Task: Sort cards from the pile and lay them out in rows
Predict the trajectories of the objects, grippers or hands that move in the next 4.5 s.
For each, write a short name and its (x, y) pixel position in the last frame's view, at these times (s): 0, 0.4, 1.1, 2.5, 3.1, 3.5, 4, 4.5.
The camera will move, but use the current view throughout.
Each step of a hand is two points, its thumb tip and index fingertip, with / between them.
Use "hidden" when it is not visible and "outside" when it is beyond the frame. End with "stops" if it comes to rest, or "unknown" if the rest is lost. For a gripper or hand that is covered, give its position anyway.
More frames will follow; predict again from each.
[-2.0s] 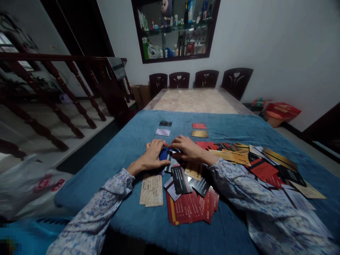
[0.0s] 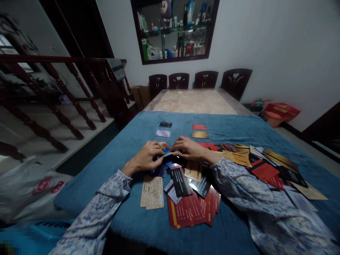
silver-gray card: (168, 154) (168, 149) (166, 145) (167, 144) (166, 146) (167, 145) (167, 145) (164, 141)
left hand: (163, 159)/(166, 158) (160, 151)/(167, 149) (160, 150)/(164, 151) (160, 146)/(161, 145) (160, 149)/(163, 142) (159, 149)/(162, 141) (159, 148)/(162, 140) (159, 147)/(162, 137)
right hand: (172, 155)/(169, 154) (175, 150)/(174, 152) (174, 144)/(173, 146) (174, 145)/(170, 142) (173, 144)/(169, 143) (175, 147)/(170, 139) (173, 151)/(170, 139) (169, 148)/(171, 140)

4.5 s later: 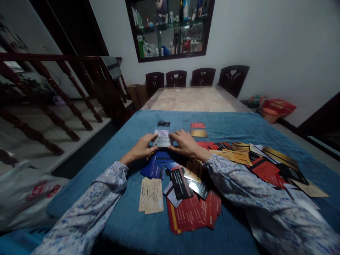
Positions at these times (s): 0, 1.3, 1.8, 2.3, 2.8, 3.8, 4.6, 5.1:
silver-gray card: (162, 142) (161, 133) stops
left hand: (158, 148)/(160, 137) (155, 137)/(159, 131) (156, 137)/(159, 132) (156, 136)/(159, 133) (154, 136)/(158, 134) (157, 149)/(161, 145) (160, 161)/(164, 155) (160, 162)/(164, 155)
right hand: (168, 148)/(169, 140) (164, 138)/(167, 135) (165, 137)/(168, 135) (164, 138)/(167, 135) (166, 137)/(167, 132) (173, 146)/(170, 142) (171, 163)/(168, 153) (172, 164)/(169, 153)

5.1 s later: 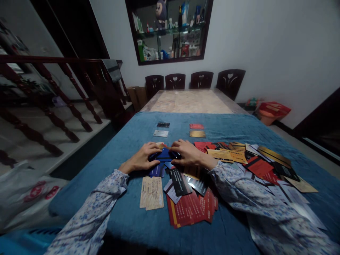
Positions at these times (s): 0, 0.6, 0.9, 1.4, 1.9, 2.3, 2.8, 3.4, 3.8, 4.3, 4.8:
blue card with white text: (165, 155) (165, 154) (165, 153) (165, 148) (165, 145) (165, 145) (165, 144) (166, 142) (170, 137) (175, 128) (178, 131)
left hand: (160, 162)/(164, 154) (160, 159)/(164, 155) (158, 155)/(162, 154) (156, 148)/(160, 148) (156, 149)/(160, 139) (156, 150)/(161, 140) (158, 150)/(162, 136) (159, 148)/(163, 134) (163, 142)/(167, 130) (168, 134)/(172, 124) (171, 136)/(174, 129)
right hand: (171, 163)/(168, 153) (171, 159)/(170, 155) (171, 155)/(170, 154) (171, 146)/(169, 146) (174, 147)/(169, 141) (175, 148)/(169, 140) (173, 149)/(168, 139) (174, 148)/(169, 137) (177, 143)/(173, 132) (182, 134)/(179, 125) (184, 136)/(182, 130)

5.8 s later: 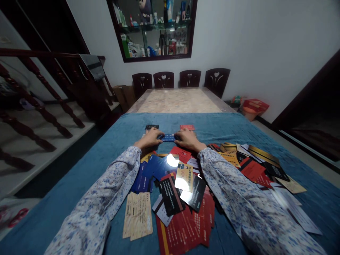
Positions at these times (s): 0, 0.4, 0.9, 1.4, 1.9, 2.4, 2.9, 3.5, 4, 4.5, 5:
black card with white text: (172, 196) (172, 196) (172, 196) (172, 196) (172, 196) (172, 196) (172, 196) (172, 196) (171, 192) (165, 177) (163, 167)
left hand: (161, 142)/(165, 137) (161, 142)/(165, 138) (162, 141)/(165, 138) (162, 142)/(165, 139) (161, 144)/(165, 139) (159, 149)/(164, 143) (157, 154)/(163, 150) (161, 180)/(163, 175) (170, 207)/(169, 183) (158, 179)/(163, 169) (160, 174)/(162, 169)
right hand: (175, 142)/(174, 137) (174, 142)/(174, 138) (174, 141)/(174, 139) (174, 142)/(174, 138) (175, 139)/(174, 136) (173, 138)/(172, 137) (171, 145)/(169, 145) (169, 176)/(164, 170) (167, 176)/(163, 167) (168, 164)/(161, 162) (166, 170)/(164, 158)

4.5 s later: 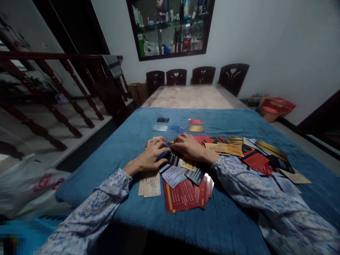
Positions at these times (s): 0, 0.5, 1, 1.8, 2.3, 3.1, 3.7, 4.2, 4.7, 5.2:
black card with white text: (173, 159) (171, 151) (171, 147) (171, 142) (171, 140) (171, 135) (165, 127) (163, 121) (162, 118) (162, 118)
left hand: (166, 160)/(171, 153) (168, 156)/(170, 153) (171, 155)/(169, 151) (161, 146)/(168, 138) (160, 146)/(167, 135) (161, 143)/(167, 130) (160, 136)/(163, 123) (157, 128)/(161, 119) (156, 123)/(161, 117) (157, 123)/(161, 118)
right hand: (175, 150)/(169, 148) (173, 154)/(173, 145) (177, 150)/(174, 144) (179, 140)/(174, 138) (179, 141)/(172, 134) (178, 141)/(173, 130) (173, 135)/(170, 124) (170, 129)/(167, 120) (168, 123)/(167, 118) (168, 123)/(167, 119)

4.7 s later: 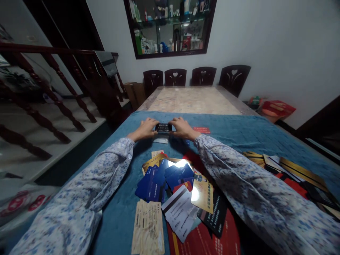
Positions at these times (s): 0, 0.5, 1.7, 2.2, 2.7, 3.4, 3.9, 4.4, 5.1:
black card with white text: (164, 127) (163, 126) (163, 126) (164, 126) (167, 127) (171, 130) stops
left hand: (156, 132)/(161, 124) (156, 131)/(160, 125) (157, 130)/(161, 127) (157, 130)/(161, 128) (160, 128)/(161, 129) (166, 134)/(168, 135) (178, 142)/(181, 144) (198, 166)/(199, 168) (206, 187)/(209, 180)
right hand: (170, 132)/(168, 126) (169, 131)/(168, 126) (168, 131)/(167, 128) (170, 131)/(167, 128) (175, 129)/(171, 127) (188, 133)/(186, 135) (201, 142)/(200, 144) (210, 165)/(210, 166) (206, 216)/(199, 191)

